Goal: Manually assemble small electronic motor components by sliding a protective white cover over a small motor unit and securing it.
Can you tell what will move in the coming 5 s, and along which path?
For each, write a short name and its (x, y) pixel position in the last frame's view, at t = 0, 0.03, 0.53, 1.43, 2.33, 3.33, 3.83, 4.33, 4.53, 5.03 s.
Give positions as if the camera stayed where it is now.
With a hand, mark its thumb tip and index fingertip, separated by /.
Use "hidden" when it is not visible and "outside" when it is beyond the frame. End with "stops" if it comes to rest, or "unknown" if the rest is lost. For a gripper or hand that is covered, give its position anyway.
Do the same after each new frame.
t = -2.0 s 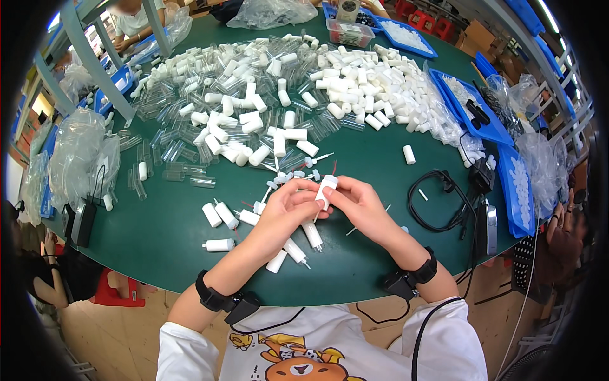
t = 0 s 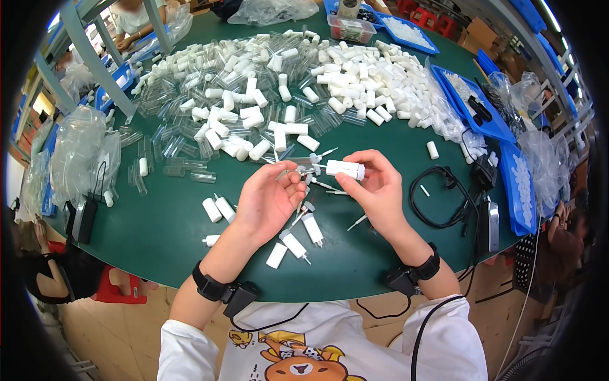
white cylindrical motor unit with grey cap and red wires: (345, 170) (345, 170) (339, 177) (340, 180) (342, 180) (323, 194) (322, 195) (321, 198) (320, 201) (315, 202)
clear plastic tube: (288, 175) (288, 175) (289, 173) (311, 177) (318, 183) (318, 220) (319, 222) stops
left hand: (280, 164)/(293, 166) (280, 164)/(293, 167) (284, 163)/(291, 171) (300, 174)/(301, 176) (307, 180)/(312, 173) (311, 186)/(333, 203) (312, 187)/(337, 204) (314, 190)/(336, 199) (313, 191)/(336, 199) (309, 184)/(332, 192)
right hand: (341, 178)/(346, 160) (341, 178)/(346, 160) (335, 186)/(341, 169) (335, 187)/(339, 174) (338, 188)/(338, 168) (333, 190)/(326, 171) (331, 192)/(325, 174) (328, 196)/(326, 180) (326, 202)/(328, 185) (323, 202)/(318, 183)

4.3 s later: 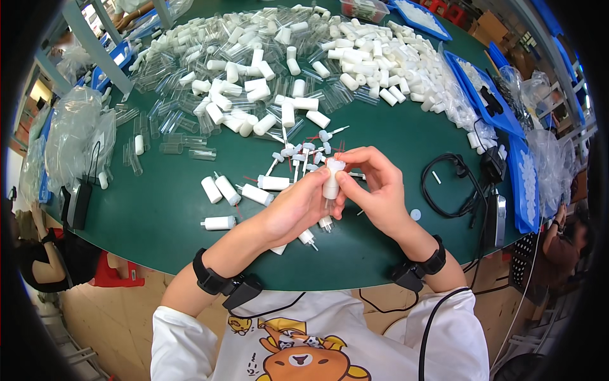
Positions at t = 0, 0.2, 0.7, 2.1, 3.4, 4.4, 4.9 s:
white cylindrical motor unit with grey cap and red wires: (332, 179) (331, 183) (326, 184) (320, 187) (308, 182) (330, 188) (331, 205)
left hand: (325, 170)/(348, 181) (324, 172)/(348, 181) (321, 164)/(345, 174) (320, 164)/(327, 179) (309, 150)/(333, 160) (345, 211)/(350, 191) (352, 224)/(349, 218)
right hand: (340, 178)/(338, 160) (337, 184)/(340, 166) (334, 184)/(330, 163) (353, 161)/(347, 158) (347, 165)/(342, 161) (353, 161)/(334, 165) (338, 192)/(309, 186)

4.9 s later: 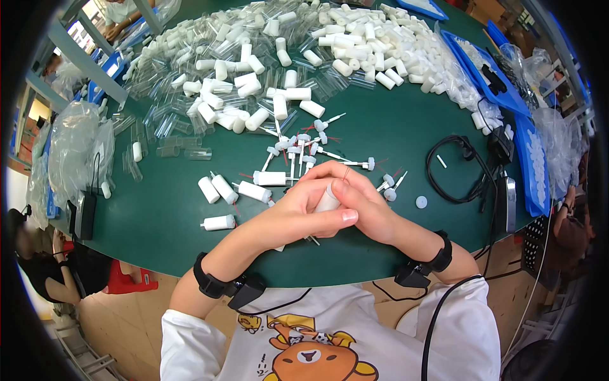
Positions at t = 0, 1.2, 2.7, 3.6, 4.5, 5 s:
white cylindrical motor unit with grey cap and red wires: (328, 198) (330, 211) (330, 193) (326, 189) (328, 201) (331, 198)
left hand: (351, 217)/(348, 210) (360, 219)/(336, 229) (307, 153)/(345, 195) (320, 174)/(344, 181) (331, 180)/(340, 198) (325, 176)/(350, 185)
right hand: (333, 184)/(305, 179) (329, 217)/(298, 187) (348, 161)/(349, 191) (339, 167)/(327, 180) (337, 182)/(303, 180) (342, 172)/(306, 179)

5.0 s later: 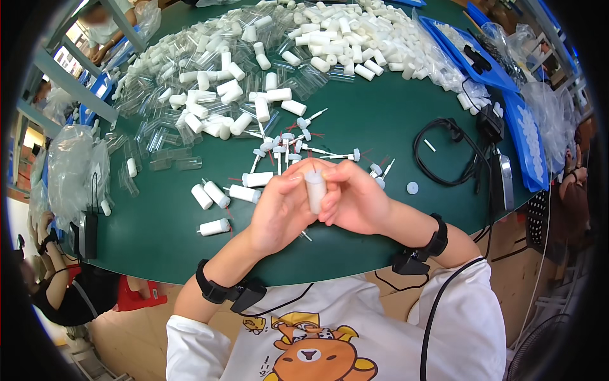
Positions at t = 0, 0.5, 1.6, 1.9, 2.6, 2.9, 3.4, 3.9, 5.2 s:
white cylindrical motor unit with grey cap and red wires: (315, 191) (341, 276) (327, 289) (328, 287) (321, 283) (322, 286) (325, 288) (324, 281) (300, 259)
left hand: (306, 170)/(333, 177) (341, 280)/(356, 274) (335, 288)/(336, 297) (335, 284)/(337, 295) (329, 281)/(334, 288) (336, 286)/(342, 289) (338, 281)/(342, 289) (331, 284)/(334, 289) (284, 254)/(324, 238)
right hand: (324, 165)/(290, 175) (341, 280)/(318, 246) (318, 303)/(311, 285) (319, 299)/(311, 282) (306, 299)/(306, 283) (314, 301)/(308, 279) (321, 304)/(308, 288) (311, 288)/(320, 287) (296, 287)/(304, 235)

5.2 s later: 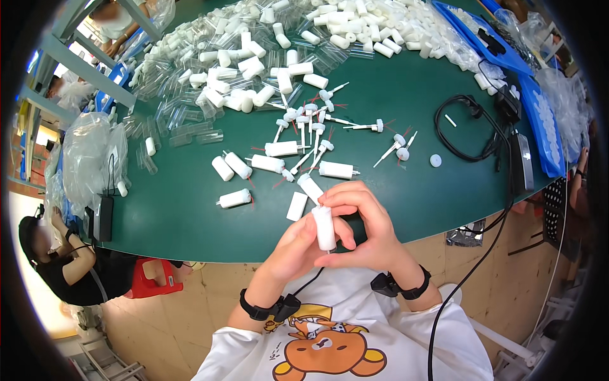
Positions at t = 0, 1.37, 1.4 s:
white cylindrical motor unit with grey cap and red wires: (324, 228) (336, 232) (336, 232)
left hand: (309, 221)/(349, 208) (327, 218)/(355, 219) (327, 218)/(354, 218)
right hand: (319, 259)/(330, 201) (317, 250)/(341, 209) (317, 250)/(341, 209)

